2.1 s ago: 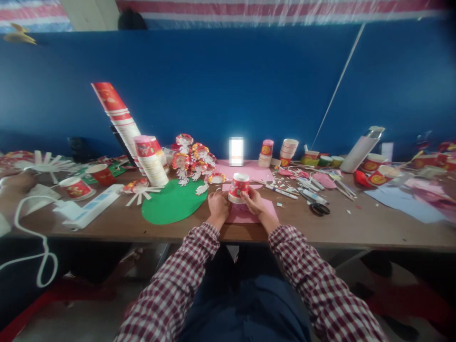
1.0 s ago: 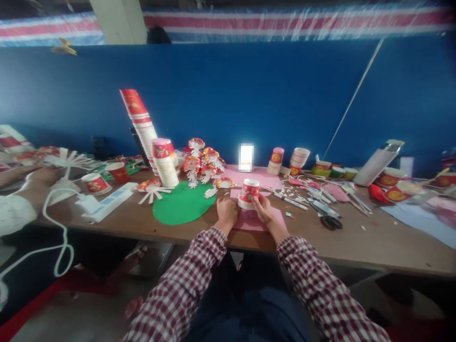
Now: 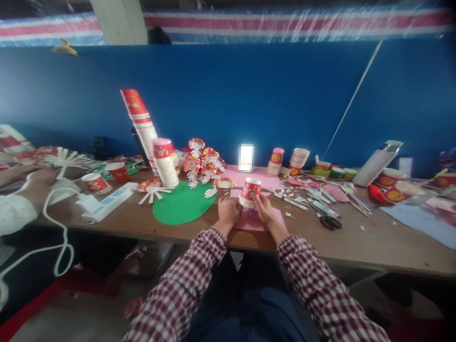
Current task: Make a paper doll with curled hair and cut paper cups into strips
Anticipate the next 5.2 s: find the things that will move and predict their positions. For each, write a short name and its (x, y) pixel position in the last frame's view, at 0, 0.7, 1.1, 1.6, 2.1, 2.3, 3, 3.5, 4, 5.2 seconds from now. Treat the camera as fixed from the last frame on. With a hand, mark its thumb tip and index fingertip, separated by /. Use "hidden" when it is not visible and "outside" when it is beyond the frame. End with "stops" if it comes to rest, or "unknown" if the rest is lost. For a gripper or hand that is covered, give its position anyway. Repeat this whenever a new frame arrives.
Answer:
left hand: (241, 203)/(240, 206) (241, 204)/(240, 206) (240, 203)/(239, 206) (241, 203)/(239, 208) (240, 201)/(240, 199) (238, 202)/(238, 202) (237, 202)/(237, 202) (239, 202)/(237, 206) (238, 202)/(237, 205) (240, 199)/(235, 195)
right hand: (255, 195)/(249, 193) (254, 195)/(248, 194) (253, 196)/(247, 194) (255, 194)/(250, 195) (250, 198)/(248, 192) (253, 195)/(247, 193) (254, 196)/(248, 194) (251, 200)/(245, 197) (252, 200)/(248, 203) (255, 198)/(255, 201)

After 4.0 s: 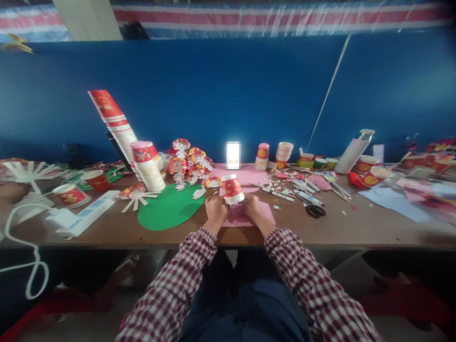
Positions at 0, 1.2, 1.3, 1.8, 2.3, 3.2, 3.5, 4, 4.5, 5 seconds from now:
left hand: (227, 200)/(226, 204) (229, 197)/(223, 194) (226, 198)/(223, 199) stops

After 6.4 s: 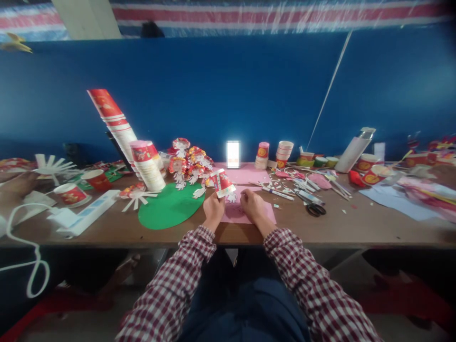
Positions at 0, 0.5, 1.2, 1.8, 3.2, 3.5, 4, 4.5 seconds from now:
red and white paper cup: (223, 183) (226, 182) (236, 184) (216, 188) (219, 190) (218, 187) (214, 181) (212, 180)
black-handled scissors: (313, 207) (313, 207) (313, 207) hidden (282, 207) (251, 203) (243, 194) (236, 204)
left hand: (221, 194)/(221, 196) (222, 192)/(221, 194) (228, 182)/(228, 184) (208, 185)/(215, 184) (212, 187)/(217, 186) (212, 187)/(218, 185) (208, 180)/(214, 179) (203, 179)/(212, 176)
right hand: (244, 196)/(242, 194) (237, 196)/(238, 189) (246, 190)/(242, 182) (288, 199)/(288, 195) (284, 210)/(278, 202) (255, 211)/(248, 199) (242, 193)/(240, 187) (237, 206)/(231, 205)

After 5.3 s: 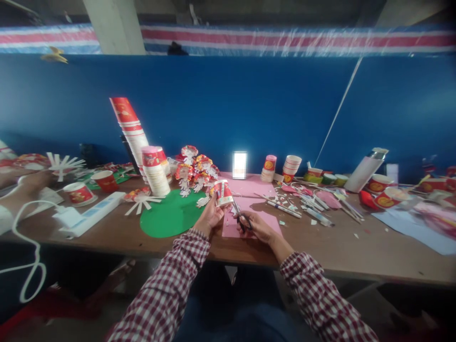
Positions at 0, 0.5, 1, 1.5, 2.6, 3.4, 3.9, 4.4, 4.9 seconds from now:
red and white paper cup: (223, 194) (225, 195) (226, 195) (227, 196) (227, 197) (228, 198) (231, 199) stops
left hand: (216, 192)/(222, 190) (219, 193)/(224, 191) (220, 193)/(225, 191) (222, 193)/(226, 193) (220, 194)/(226, 192) (221, 194)/(227, 193) (225, 196)/(229, 193) stops

